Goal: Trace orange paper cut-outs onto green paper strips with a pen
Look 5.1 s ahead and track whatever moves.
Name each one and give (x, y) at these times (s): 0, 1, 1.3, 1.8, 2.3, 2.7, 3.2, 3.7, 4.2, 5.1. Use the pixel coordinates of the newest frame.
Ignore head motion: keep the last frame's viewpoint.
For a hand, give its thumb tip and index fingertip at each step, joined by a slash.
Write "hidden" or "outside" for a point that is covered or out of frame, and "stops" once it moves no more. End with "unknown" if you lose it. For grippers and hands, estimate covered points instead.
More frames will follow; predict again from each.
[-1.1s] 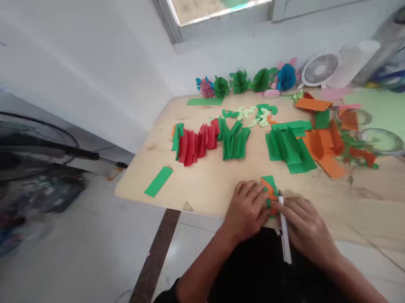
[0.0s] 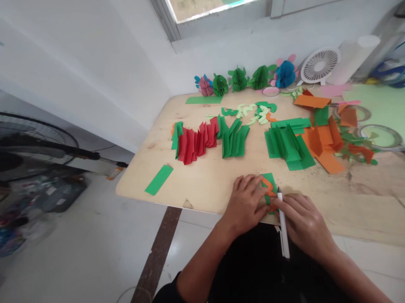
white pen: (283, 223) (283, 223) (283, 223) (283, 224) (283, 224) (303, 225) (292, 201) (292, 212) stops
left hand: (271, 208)/(269, 194) (265, 208)/(269, 203) (265, 208)/(269, 201) (266, 204)/(270, 198) (272, 207)/(269, 195) (271, 207)/(268, 196) (270, 206)/(269, 191) (269, 205)/(269, 191) (263, 199)/(266, 192) (268, 206)/(266, 188)
right hand: (284, 211)/(269, 199) (284, 210)/(269, 199) (284, 210)/(268, 198) (284, 211)/(270, 201) (284, 211)/(270, 202) (285, 207)/(276, 196) (272, 186)/(265, 179) (275, 197)/(268, 187) stops

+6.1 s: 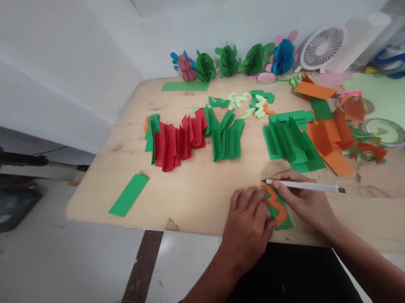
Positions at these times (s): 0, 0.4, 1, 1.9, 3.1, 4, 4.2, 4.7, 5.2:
white pen: (303, 185) (301, 186) (305, 187) (302, 204) stops
right hand: (272, 182)/(272, 183) (272, 183)/(270, 183) (274, 183)/(272, 181) (278, 192)/(271, 186) stops

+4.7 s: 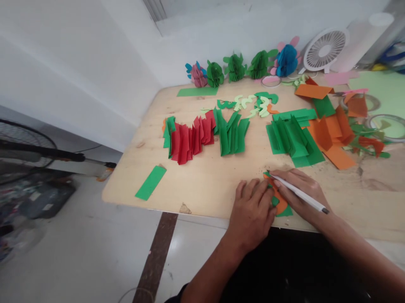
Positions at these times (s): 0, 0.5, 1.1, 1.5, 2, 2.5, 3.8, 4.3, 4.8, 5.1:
white pen: (297, 192) (299, 191) (302, 200) (302, 199) (301, 201) (293, 206) (289, 204) stops
left hand: (275, 208)/(274, 191) (274, 208)/(275, 193) (269, 205)/(273, 193) (268, 202)/(272, 196) (267, 205)/(272, 197) (265, 205)/(271, 195) stops
right hand: (277, 183)/(270, 177) (278, 182)/(271, 175) (282, 187)/(273, 182) (284, 188)/(274, 181) (283, 189)/(274, 181) (279, 194)/(273, 182) stops

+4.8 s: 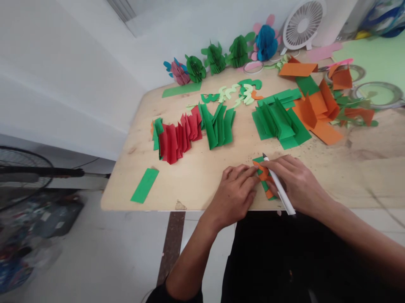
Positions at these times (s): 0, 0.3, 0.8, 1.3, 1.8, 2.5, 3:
white pen: (279, 185) (279, 185) (279, 185) (281, 185) (283, 194) (274, 193) (274, 193)
right hand: (269, 179)/(259, 166) (270, 179)/(259, 166) (269, 178)/(258, 165) (271, 178)/(260, 165) (269, 187)/(256, 172) (267, 185)/(258, 175) (266, 185)/(261, 177)

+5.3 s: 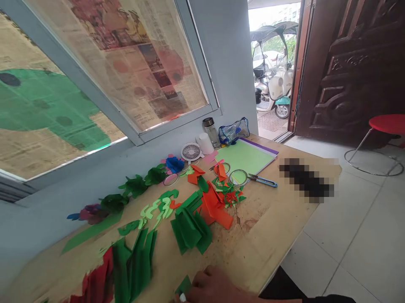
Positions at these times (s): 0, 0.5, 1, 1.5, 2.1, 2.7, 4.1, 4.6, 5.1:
white pen: (184, 298) outside outside outside outside (194, 275) (194, 276) (198, 281) (203, 286)
green paper strip: (185, 288) (187, 297) outside outside outside outside stops

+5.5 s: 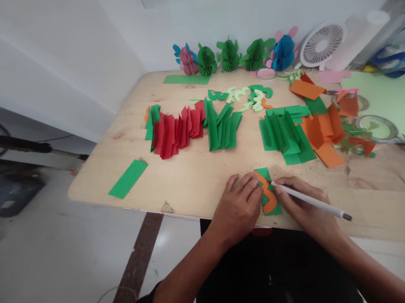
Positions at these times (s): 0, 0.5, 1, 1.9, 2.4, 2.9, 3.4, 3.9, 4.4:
white pen: (309, 199) (308, 203) (312, 207) (312, 209) (313, 207) (312, 207) (318, 212) (323, 219) (326, 223)
left hand: (259, 199)/(263, 191) (259, 201)/(267, 190) (260, 201)/(267, 190) (259, 202)/(266, 191) (259, 201)/(266, 191) (268, 205)/(267, 192) stops
right hand: (277, 188)/(275, 187) (278, 190)/(276, 189) (280, 193)/(277, 191) (280, 195)/(278, 195) (279, 196)/(277, 195) (279, 196)/(277, 196) (283, 198)/(281, 199) (286, 202)/(285, 204) (288, 203)/(286, 206)

